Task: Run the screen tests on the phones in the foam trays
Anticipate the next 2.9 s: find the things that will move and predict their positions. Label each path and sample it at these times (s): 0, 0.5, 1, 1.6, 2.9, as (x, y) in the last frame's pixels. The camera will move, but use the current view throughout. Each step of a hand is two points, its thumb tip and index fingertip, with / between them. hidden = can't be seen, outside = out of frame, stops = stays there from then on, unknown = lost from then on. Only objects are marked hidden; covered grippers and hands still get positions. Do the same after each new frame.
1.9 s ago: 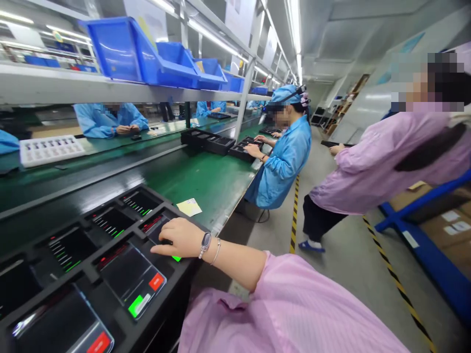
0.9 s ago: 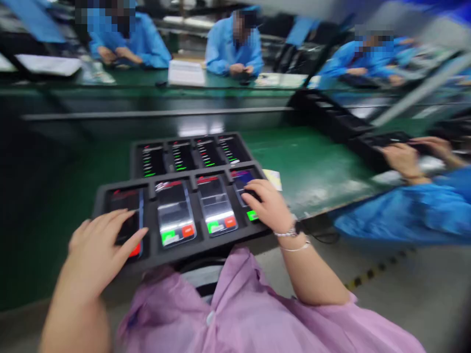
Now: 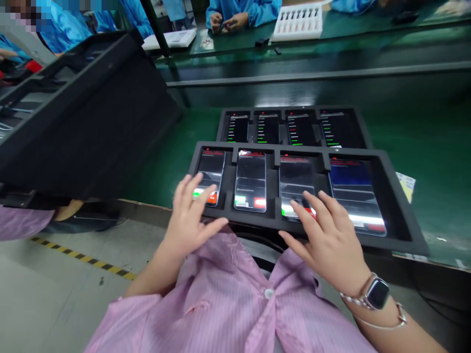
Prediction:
left hand: (225, 216)/(216, 188) (198, 210)/(184, 186) (194, 202)/(188, 183) (246, 206)/(240, 187) (204, 197)/(200, 181)
right hand: (281, 228)/(290, 204) (340, 241)/(397, 210) (318, 236)/(346, 202) (288, 225)/(305, 190) (343, 235)/(410, 204)

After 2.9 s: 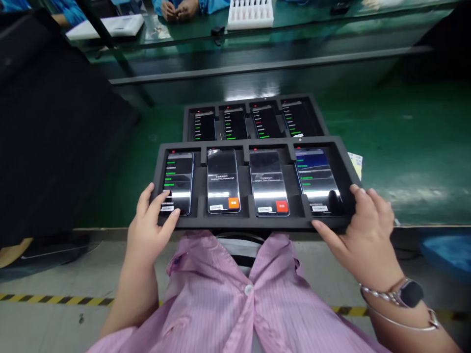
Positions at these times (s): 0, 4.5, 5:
right hand: (312, 222)/(360, 186) (280, 177)/(276, 163) (279, 224)/(282, 193)

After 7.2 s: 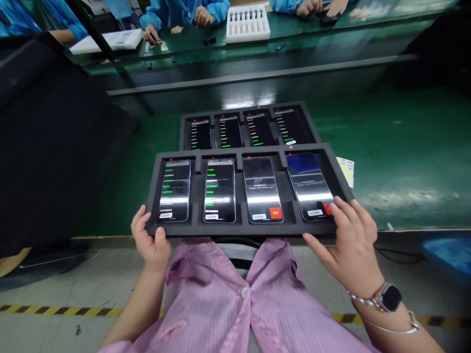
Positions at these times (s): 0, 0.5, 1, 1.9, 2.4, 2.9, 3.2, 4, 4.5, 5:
left hand: (161, 226)/(151, 213) (160, 229)/(155, 225) (161, 226)/(156, 225) (171, 226)/(158, 222) (206, 211)/(199, 195) (204, 211)/(200, 199) (204, 211)/(201, 200) (218, 210)/(212, 191) (221, 202)/(209, 174) (222, 205)/(209, 180)
right hand: (304, 231)/(331, 202) (302, 229)/(337, 206) (298, 228)/(308, 210) (248, 230)/(261, 202) (248, 229)/(262, 203) (249, 230)/(263, 205) (251, 230)/(256, 212) (267, 212)/(275, 190) (264, 203)/(273, 176) (256, 210)/(267, 176)

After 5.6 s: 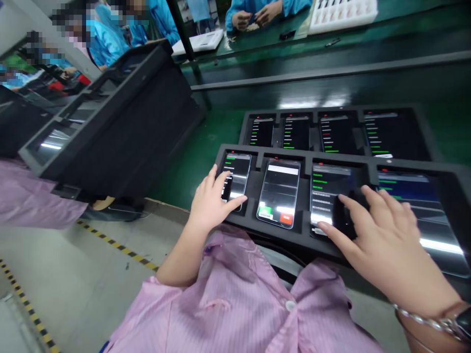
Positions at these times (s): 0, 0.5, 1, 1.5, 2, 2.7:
left hand: (240, 195)/(225, 171) (238, 189)/(225, 166) (236, 187)/(220, 164) (259, 140)/(256, 130) (303, 137)/(301, 121) (227, 188)/(218, 169)
right hand: (324, 231)/(341, 191) (413, 238)/(441, 210) (420, 236)/(426, 214) (386, 142)/(386, 140) (339, 132)/(340, 116) (446, 242)/(424, 225)

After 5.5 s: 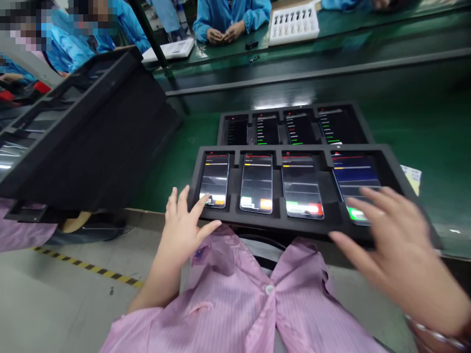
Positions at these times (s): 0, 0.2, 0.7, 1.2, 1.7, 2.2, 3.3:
left hand: (217, 219)/(207, 195) (246, 233)/(241, 202) (254, 230)/(245, 196) (254, 203)/(247, 188) (220, 194)/(208, 173) (217, 193)/(208, 178) (213, 194)/(203, 175)
right hand: (333, 233)/(346, 197) (286, 232)/(292, 205) (335, 237)/(348, 210) (296, 220)/(303, 192) (295, 221)/(301, 192) (360, 217)/(376, 193) (378, 216)/(412, 190)

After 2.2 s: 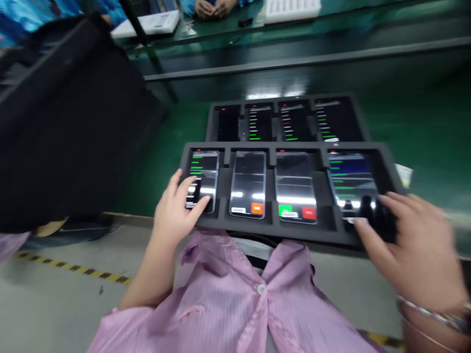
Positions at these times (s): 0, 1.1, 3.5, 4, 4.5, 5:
black foam tray with four phone slots: (271, 188) (271, 188) (277, 175) (267, 185) (269, 190) (268, 191)
black smartphone: (248, 183) (248, 183) (246, 168) (242, 177) (243, 187) (244, 187)
black smartphone: (297, 186) (297, 186) (322, 171) (296, 181) (296, 189) (295, 190)
left hand: (204, 196)/(195, 178) (201, 198)/(189, 176) (170, 183)/(167, 187) (170, 195)/(164, 186) (167, 202)/(167, 190) (251, 239)/(242, 205)
right hand: (354, 222)/(372, 196) (373, 221)/(411, 195) unknown

